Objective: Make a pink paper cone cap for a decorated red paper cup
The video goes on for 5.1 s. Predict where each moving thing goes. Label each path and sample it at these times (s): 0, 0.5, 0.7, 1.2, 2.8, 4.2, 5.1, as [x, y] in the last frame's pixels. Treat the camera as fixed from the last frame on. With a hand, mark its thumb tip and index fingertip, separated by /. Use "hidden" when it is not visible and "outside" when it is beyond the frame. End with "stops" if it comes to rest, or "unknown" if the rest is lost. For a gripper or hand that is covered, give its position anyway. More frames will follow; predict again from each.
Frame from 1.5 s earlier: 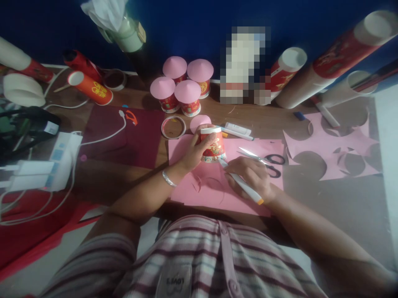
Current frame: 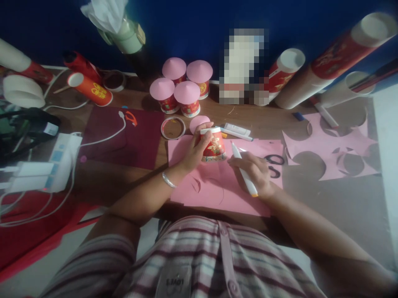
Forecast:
decorated red paper cup: [213, 144] [215, 151] [217, 155] [223, 150] [218, 145] [224, 160] [224, 160]
white marker with orange end: [245, 171] [253, 141] [252, 139] [252, 133] [250, 144] [257, 138] [238, 137]
orange marker cap: [225, 136] hidden hidden hidden hidden [216, 130] [222, 135]
left hand: [208, 132]/[212, 126] [215, 144]/[219, 129] [219, 154]/[220, 128] [230, 164]/[228, 134] [231, 163]/[222, 137] [219, 132]/[219, 129] [224, 137]/[221, 136]
right hand: [234, 166]/[227, 163] [233, 153]/[248, 126] [233, 151]/[248, 124] [242, 143]/[249, 122] [239, 146]/[239, 134] [257, 133]/[251, 139] [253, 133]/[245, 139]

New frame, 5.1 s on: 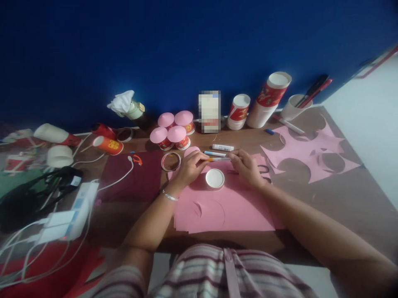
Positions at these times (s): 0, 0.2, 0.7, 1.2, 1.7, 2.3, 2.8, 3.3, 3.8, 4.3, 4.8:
white glue tube: [224, 147] [224, 147] [224, 147] [224, 147] [224, 147] [224, 147] [224, 146] [209, 151] stops
left hand: [210, 161]/[209, 161] [210, 161]/[209, 162] [193, 164]/[196, 164] [168, 169]/[169, 166] [178, 167]/[178, 166] [197, 167]/[200, 166] [197, 189]/[199, 187] [204, 156]/[197, 143] [203, 151]/[201, 149] stops
right hand: [230, 155]/[228, 160] [228, 155]/[226, 161] [230, 161]/[227, 164] [228, 160]/[229, 163] [229, 159]/[231, 163] [231, 152]/[230, 154] [229, 148]/[229, 148] [215, 152]/[213, 149] [224, 140]/[214, 130] [224, 117]/[207, 114] [224, 102]/[211, 99]

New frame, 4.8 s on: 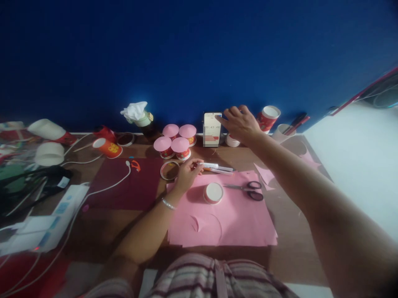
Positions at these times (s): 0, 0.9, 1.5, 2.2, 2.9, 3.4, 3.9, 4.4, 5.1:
white glue tube: [210, 166] [214, 166] [219, 163] [212, 167] stops
left hand: [205, 165]/[202, 163] [208, 168]/[207, 164] [207, 175]/[208, 171] [209, 172]/[207, 165] stops
right hand: [227, 123]/[216, 119] [217, 164]/[215, 166] [222, 163]/[219, 162] [218, 166]/[212, 164] [220, 165]/[222, 174] [220, 165]/[224, 173] [220, 164]/[224, 174] [221, 164]/[223, 174] [219, 165]/[217, 170]

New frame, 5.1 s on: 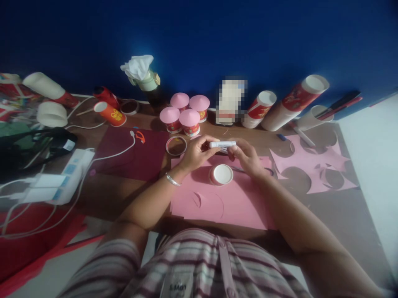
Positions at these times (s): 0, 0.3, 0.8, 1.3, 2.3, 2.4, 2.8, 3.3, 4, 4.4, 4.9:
white glue tube: [223, 144] [223, 145] [259, 143] [245, 162] [245, 163] [242, 162] [244, 160] [242, 172] [244, 163] [243, 157] [241, 157]
left hand: [222, 149]/[218, 144] [222, 150]/[219, 146] [219, 179]/[224, 146] [225, 186]/[224, 164] [227, 187]/[224, 165] [227, 187]/[223, 166] [226, 186]/[223, 164] [228, 187]/[225, 166] [227, 188]/[224, 166] [225, 184]/[220, 162] [224, 184]/[222, 163]
right hand: [233, 145]/[228, 150] [230, 144]/[228, 154] [261, 142]/[255, 141] [240, 164]/[239, 161] [232, 165]/[238, 165] [230, 164]/[236, 165] [233, 162]/[238, 163] [232, 172]/[238, 171] [232, 166]/[238, 165] [231, 160]/[237, 160] [229, 160]/[235, 160]

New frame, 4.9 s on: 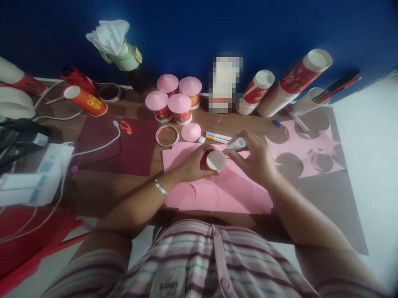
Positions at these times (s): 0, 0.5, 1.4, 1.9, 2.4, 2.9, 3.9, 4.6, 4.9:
white glue tube: [236, 145] [234, 145] [227, 142] [227, 143] [220, 140] [219, 144] [212, 149] [244, 138] [246, 144]
left hand: [219, 174]/[216, 152] [219, 174]/[217, 152] [218, 173]/[220, 153] [217, 173]/[218, 155] [218, 173]/[222, 153] [217, 173]/[219, 155] [217, 173]/[220, 156] [219, 172]/[213, 145] [210, 175]/[221, 145]
right hand: [224, 149]/[230, 149] [223, 150]/[230, 148] [215, 147]/[222, 144] [216, 148]/[222, 146] [210, 146]/[217, 144] [209, 151]/[214, 147] [204, 155]/[208, 149] [238, 135]/[239, 138] [242, 144]/[242, 141]

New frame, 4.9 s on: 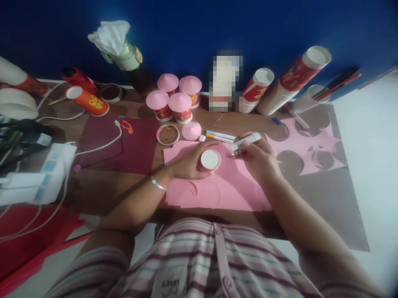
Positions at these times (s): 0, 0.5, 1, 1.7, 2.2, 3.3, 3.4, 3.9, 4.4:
decorated red paper cup: [210, 161] [208, 154] stops
white glue tube: [246, 142] [241, 147] [233, 160] [227, 167] [229, 161] [234, 155] [232, 155] [234, 157] [234, 148]
left hand: [211, 173]/[221, 143] [218, 165]/[211, 145] [220, 165]/[209, 146] [218, 165]/[208, 146] [218, 164]/[208, 145] [221, 168]/[210, 147] stops
right hand: [242, 141]/[242, 139] [234, 148]/[237, 146] [225, 161]/[232, 158] [219, 165]/[225, 164] [222, 159]/[226, 158] [226, 155]/[232, 152] [224, 155]/[231, 153] [226, 157]/[232, 155] [224, 148]/[231, 145]

